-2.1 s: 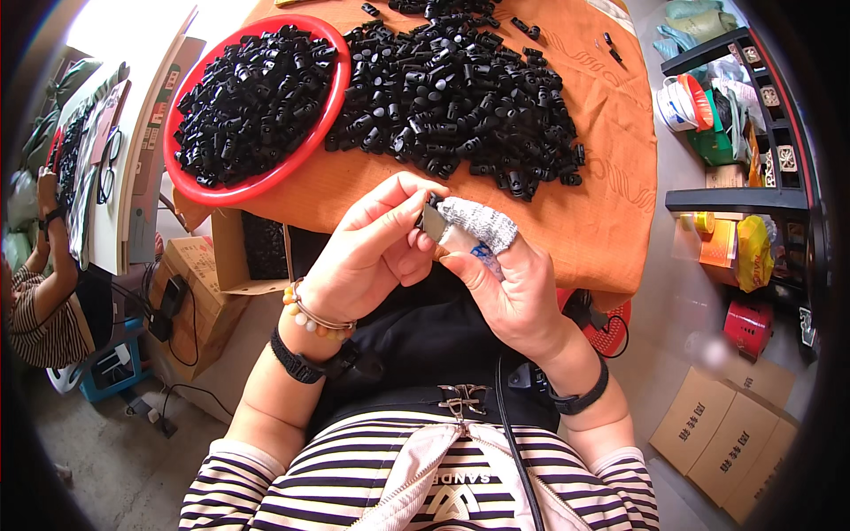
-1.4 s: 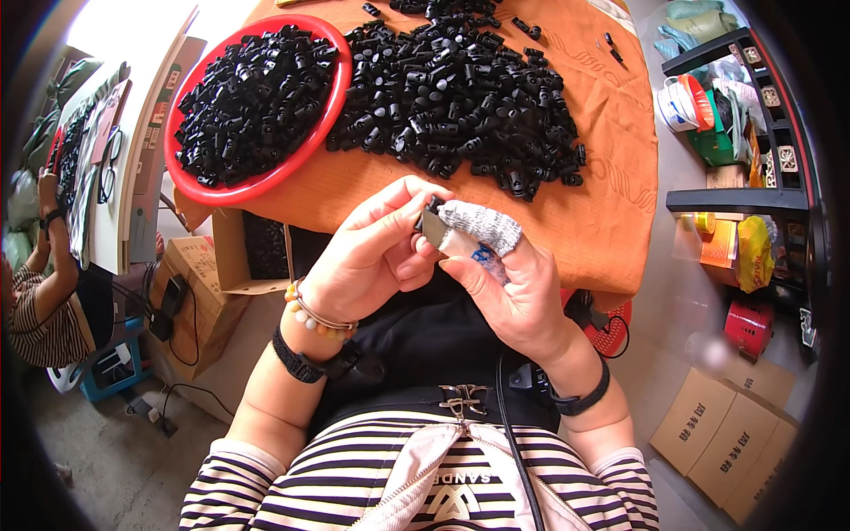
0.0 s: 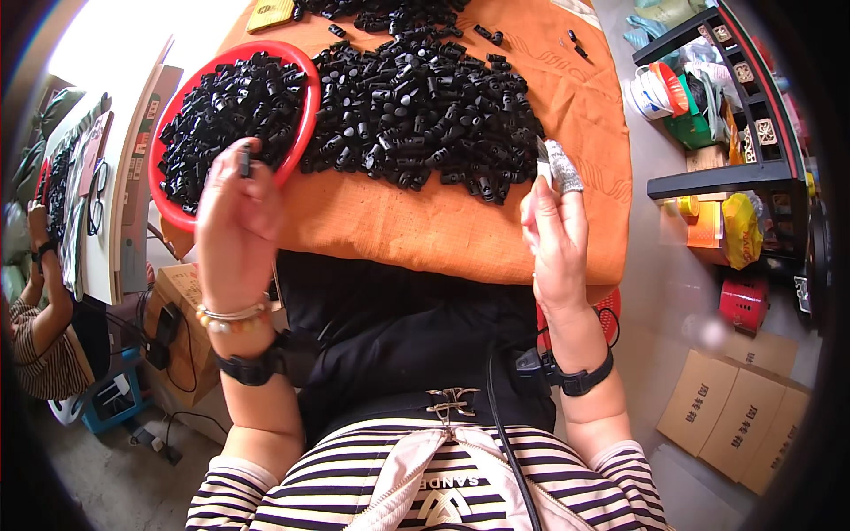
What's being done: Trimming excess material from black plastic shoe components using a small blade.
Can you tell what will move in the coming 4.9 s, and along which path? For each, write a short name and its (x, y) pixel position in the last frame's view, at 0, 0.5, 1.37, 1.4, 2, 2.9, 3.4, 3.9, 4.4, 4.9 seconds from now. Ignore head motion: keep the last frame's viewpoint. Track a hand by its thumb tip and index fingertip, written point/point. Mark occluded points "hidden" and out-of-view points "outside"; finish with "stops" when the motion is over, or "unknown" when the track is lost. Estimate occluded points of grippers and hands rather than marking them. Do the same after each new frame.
small blade with taped handle: (545, 167) (503, 184) (444, 232) (442, 236) (435, 247) (436, 252) (438, 253) (436, 255) (443, 246) (437, 254)
left hand: (234, 163)/(255, 140) (229, 166)/(232, 133) (400, 206)/(427, 201) (399, 207)/(426, 199) (396, 211)/(412, 202) (402, 210)/(417, 206) (400, 215)/(414, 208) (395, 207)/(412, 212) stops
right hand: (539, 187)/(543, 149) (483, 201)/(525, 154) (452, 253)/(460, 187) (449, 254)/(453, 195) (429, 269)/(438, 215) (434, 272)/(444, 214) stops

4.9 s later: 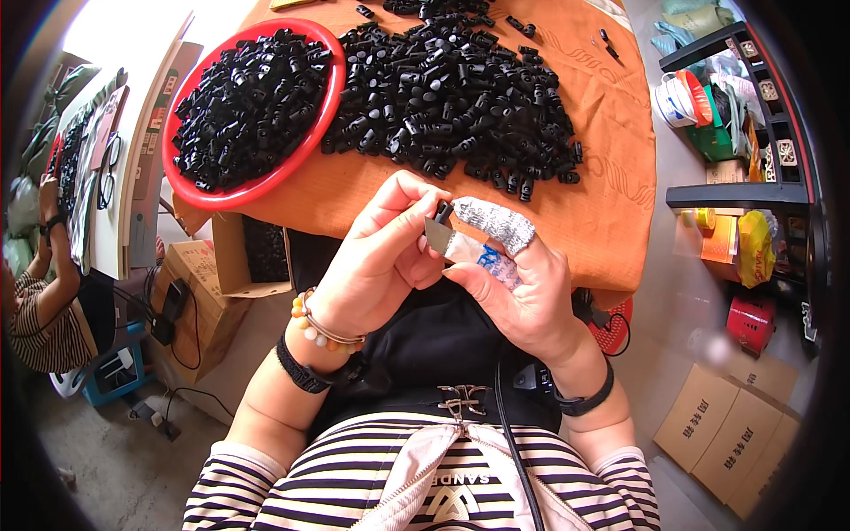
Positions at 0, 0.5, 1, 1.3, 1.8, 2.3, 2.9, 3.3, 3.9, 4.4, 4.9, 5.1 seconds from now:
small blade with taped handle: (461, 247) (461, 249) (463, 244) (461, 248) (461, 246) (461, 250) (459, 246) (485, 202) (483, 184) (586, 181) (577, 178) (574, 189)
left hand: (422, 197)/(437, 202) (423, 200)/(438, 199) (420, 200)/(436, 197) (423, 199)/(437, 197) (420, 199)/(433, 200) (419, 198)/(437, 204) (416, 197)/(428, 199) (427, 206)/(446, 204) (433, 211)/(449, 217) (209, 129)/(231, 91) (375, 175)/(394, 152) (445, 213)/(459, 194)
right hand: (460, 268)/(467, 209) (461, 269)/(471, 209) (460, 266)/(468, 207) (458, 268)/(469, 208) (459, 266)/(467, 209) (461, 269)/(469, 208) (459, 261)/(464, 209) (488, 230)/(481, 186) (474, 204)/(489, 150) (557, 185)/(609, 153) (560, 191)/(608, 156) (546, 208)/(616, 144)

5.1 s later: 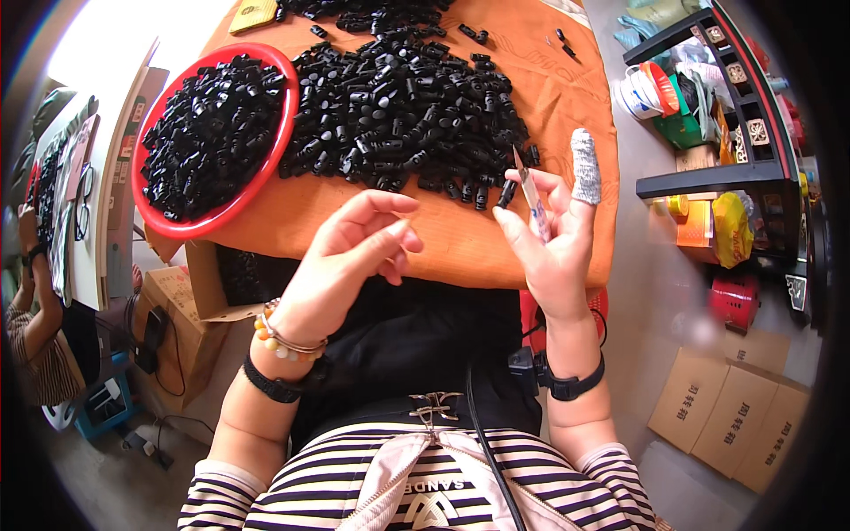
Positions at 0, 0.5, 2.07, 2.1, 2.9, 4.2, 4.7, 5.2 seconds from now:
small blade with taped handle: (530, 192) (446, 237) (424, 247) (424, 247) (415, 255) (413, 255) (413, 254) (447, 209)
black plastic shoe component: (506, 194) (409, 242) (388, 231) (387, 231) (387, 228) (387, 226) (387, 224) (391, 234)
left hand: (400, 229)/(414, 208) (405, 226)/(427, 210) (384, 224)/(398, 206) (384, 224)/(397, 205) (376, 224)/(392, 208) (369, 226)/(384, 206) (366, 227)/(381, 207) (380, 215)/(396, 210)
right hand: (503, 214)/(570, 144) (425, 255)/(478, 152) (418, 263)/(424, 219) (418, 263)/(424, 219) (416, 273)/(421, 223) (414, 273)/(419, 222) (414, 270)/(416, 222) (457, 234)/(456, 183)

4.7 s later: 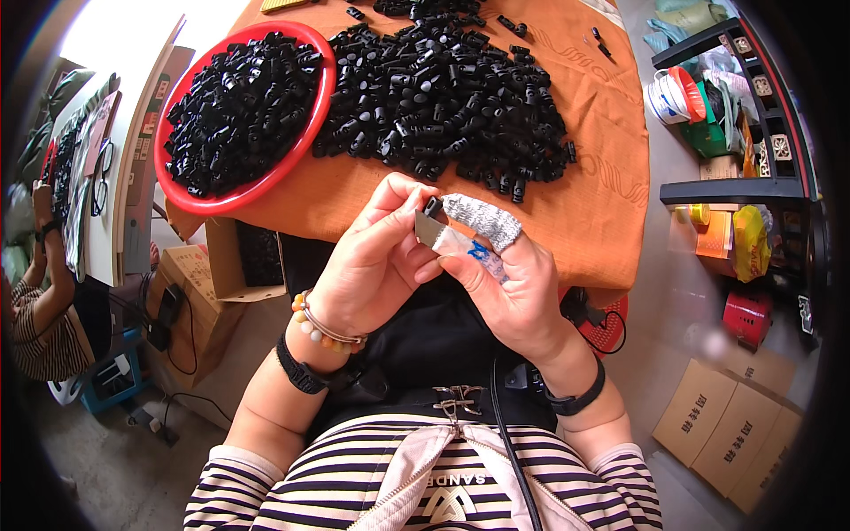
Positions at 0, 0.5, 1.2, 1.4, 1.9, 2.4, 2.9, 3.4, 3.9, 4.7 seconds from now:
small blade with taped handle: (450, 242) (488, 199) (530, 157) (565, 172) (527, 189) (528, 203) (484, 220) (452, 235) (448, 227) (449, 222)
black plastic shoe component: (432, 208) (434, 219) (408, 201) (290, 149) hidden hidden hidden hidden hidden hidden
black plastic shoe component: (570, 151) (570, 151) (570, 151) (559, 162) (535, 186) (514, 207) (446, 228) (402, 199) (408, 191) (406, 183)
left hand: (404, 211)/(420, 191) (419, 200)/(435, 196) (390, 188)/(413, 183) (269, 142)/(290, 131) (202, 148)/(215, 108) (467, 232)/(476, 219) (443, 211)/(463, 220) (397, 180)/(417, 184) (401, 179)/(423, 183) (407, 176)/(425, 182)
right hand: (451, 258)/(455, 209) (498, 224)/(497, 173) (520, 177)/(524, 141) (557, 188)/(569, 152) (514, 201)/(557, 155) (516, 218)/(543, 191) (460, 246)/(482, 217) (445, 263)/(458, 183) (439, 250)/(447, 192) (442, 241)/(445, 194)

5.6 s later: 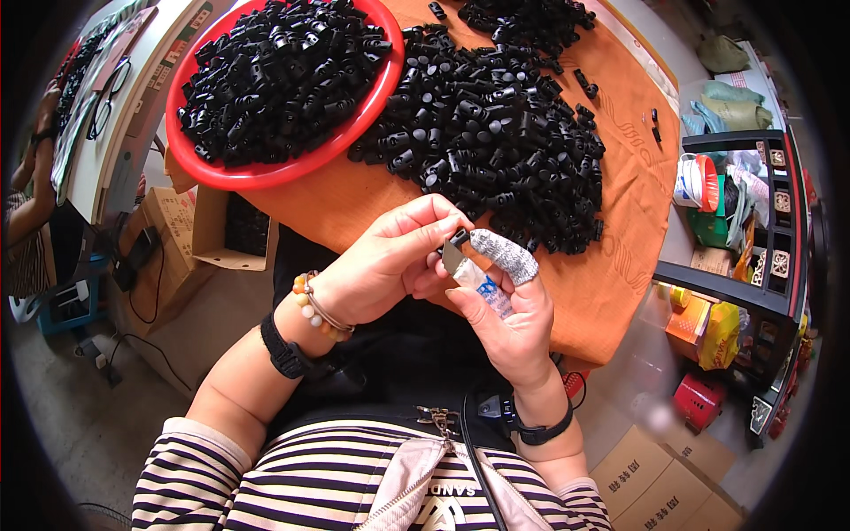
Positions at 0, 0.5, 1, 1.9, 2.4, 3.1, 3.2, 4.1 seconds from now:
small blade with taped handle: (470, 275) (479, 267) (478, 224) (597, 260) (598, 234) (597, 242) (601, 240) (512, 265)
black plastic shoe component: (456, 240) (451, 244) (448, 251) (192, 83) hidden hidden hidden hidden
black plastic shoe component: hidden hidden hidden hidden hidden hidden (586, 238) (486, 278)
left hand: (450, 218)/(464, 231) (448, 220)/(463, 229) (450, 222)/(461, 233) (171, 110)/(189, 81) (277, 123)/(297, 85) (486, 268)/(493, 256) (487, 276)/(494, 263) (484, 258)/(494, 264)
right hand: (458, 294)/(477, 239) (467, 288)/(483, 240) (461, 242)/(490, 189) (584, 257)/(614, 234) (585, 237)/(627, 217) (582, 250)/(627, 224) (587, 247)/(634, 225) (491, 288)/(524, 228)

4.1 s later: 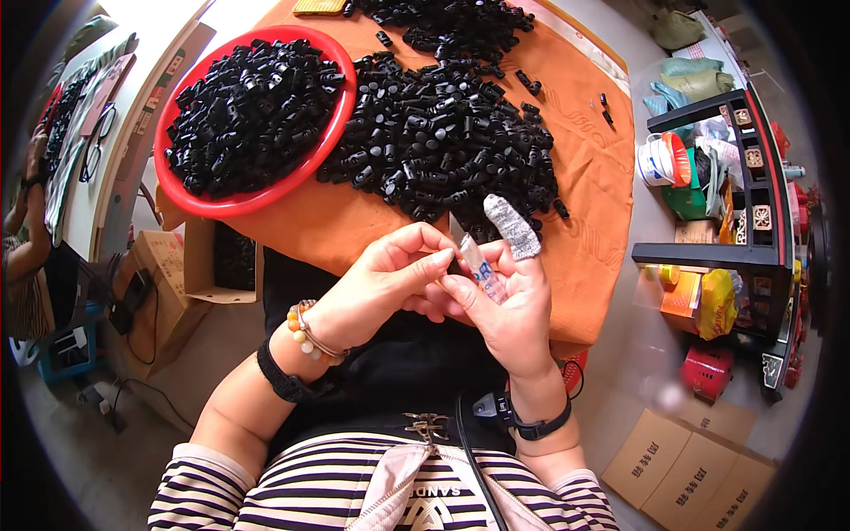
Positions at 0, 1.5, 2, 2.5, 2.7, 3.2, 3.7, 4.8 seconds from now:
small blade with taped handle: (473, 255) (440, 289) (439, 292) (440, 288) (438, 287) (444, 278) (454, 240) (570, 207)
black plastic shoe component: (450, 269) (423, 260) (424, 255) (424, 254) (422, 251) (415, 257) (424, 264) hidden
left hand: (445, 250)/(457, 257) (414, 238)/(416, 249) (414, 233)/(417, 245) (413, 232)/(418, 245) (411, 233)/(417, 243) (408, 231)/(417, 242) (418, 236)/(427, 253) (211, 159)/(230, 131)
right hand: (456, 277)/(480, 220) (438, 303)/(445, 258) (435, 309)/(447, 258) (435, 306)/(447, 255) (433, 303)/(445, 255) (439, 298)/(446, 255) (441, 267)/(454, 217) (557, 216)/(599, 186)

